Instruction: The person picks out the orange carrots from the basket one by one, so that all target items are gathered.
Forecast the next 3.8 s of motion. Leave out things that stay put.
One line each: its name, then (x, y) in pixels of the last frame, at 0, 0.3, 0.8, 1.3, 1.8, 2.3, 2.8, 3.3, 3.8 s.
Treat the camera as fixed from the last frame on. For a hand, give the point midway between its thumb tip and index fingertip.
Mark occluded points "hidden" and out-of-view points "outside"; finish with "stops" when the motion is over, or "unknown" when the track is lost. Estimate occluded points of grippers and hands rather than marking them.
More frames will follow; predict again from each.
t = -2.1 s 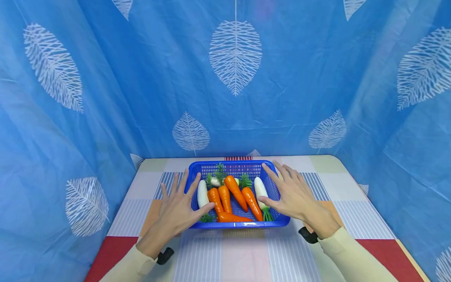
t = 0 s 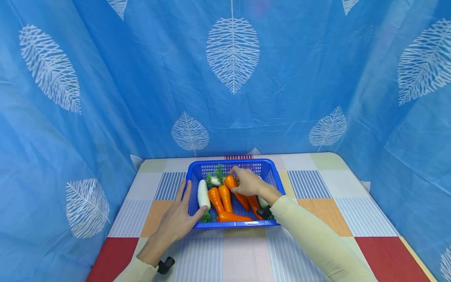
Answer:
orange toy carrot: (237, 192) (237, 187) (248, 167) (273, 157) (293, 162) (302, 169) (303, 176) stops
right hand: (231, 183) (232, 178) (243, 159) (269, 151) (290, 159) (301, 168) (302, 176) (301, 174) (285, 164)

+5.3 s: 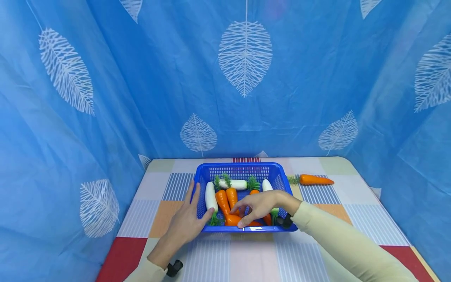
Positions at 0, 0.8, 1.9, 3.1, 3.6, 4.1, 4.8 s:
orange toy carrot: (239, 222) (242, 220) (268, 203) (304, 181) (313, 181) (317, 185) (315, 187)
right hand: (235, 221) (237, 218) (262, 201) (299, 180) (309, 180) (314, 185) (312, 188)

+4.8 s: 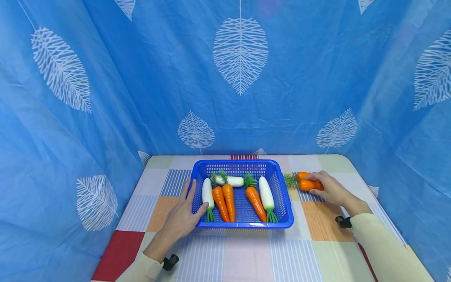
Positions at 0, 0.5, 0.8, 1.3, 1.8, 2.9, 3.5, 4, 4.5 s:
right hand: (310, 187) (310, 187) (311, 187) (306, 182) (292, 176) (250, 192) (244, 199) (245, 199) (244, 192)

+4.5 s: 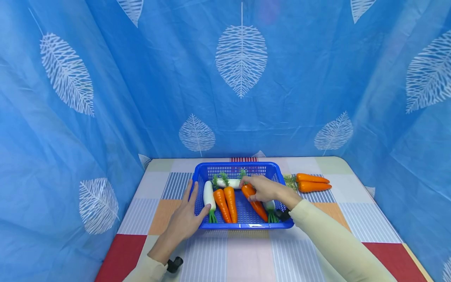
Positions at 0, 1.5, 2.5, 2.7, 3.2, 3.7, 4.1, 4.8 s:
orange toy carrot: (254, 201) (267, 188) (299, 183) (304, 183) (310, 185) (314, 190) (314, 193) (314, 195)
right hand: (245, 194) (257, 179) (292, 178) (298, 180) (306, 183) (310, 191) (311, 195) (311, 198)

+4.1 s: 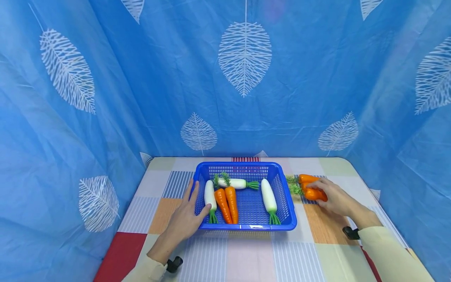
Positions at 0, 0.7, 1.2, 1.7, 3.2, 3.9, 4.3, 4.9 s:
right hand: (314, 197) (314, 199) (301, 185) (276, 180) (230, 195) (230, 196) (229, 196) (232, 191)

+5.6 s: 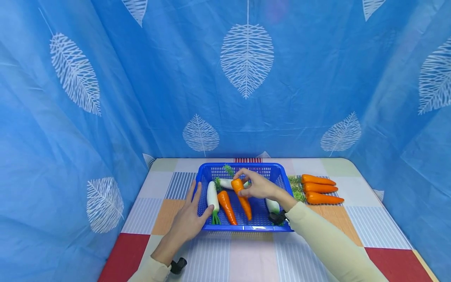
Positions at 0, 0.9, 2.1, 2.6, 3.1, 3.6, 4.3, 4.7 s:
orange toy carrot: (242, 197) (256, 189) (305, 193) (320, 200) (323, 202) (325, 208) (324, 214) (323, 215)
right hand: (237, 189) (247, 181) (298, 188) (314, 196) (323, 204) (322, 210) (322, 214) (316, 208)

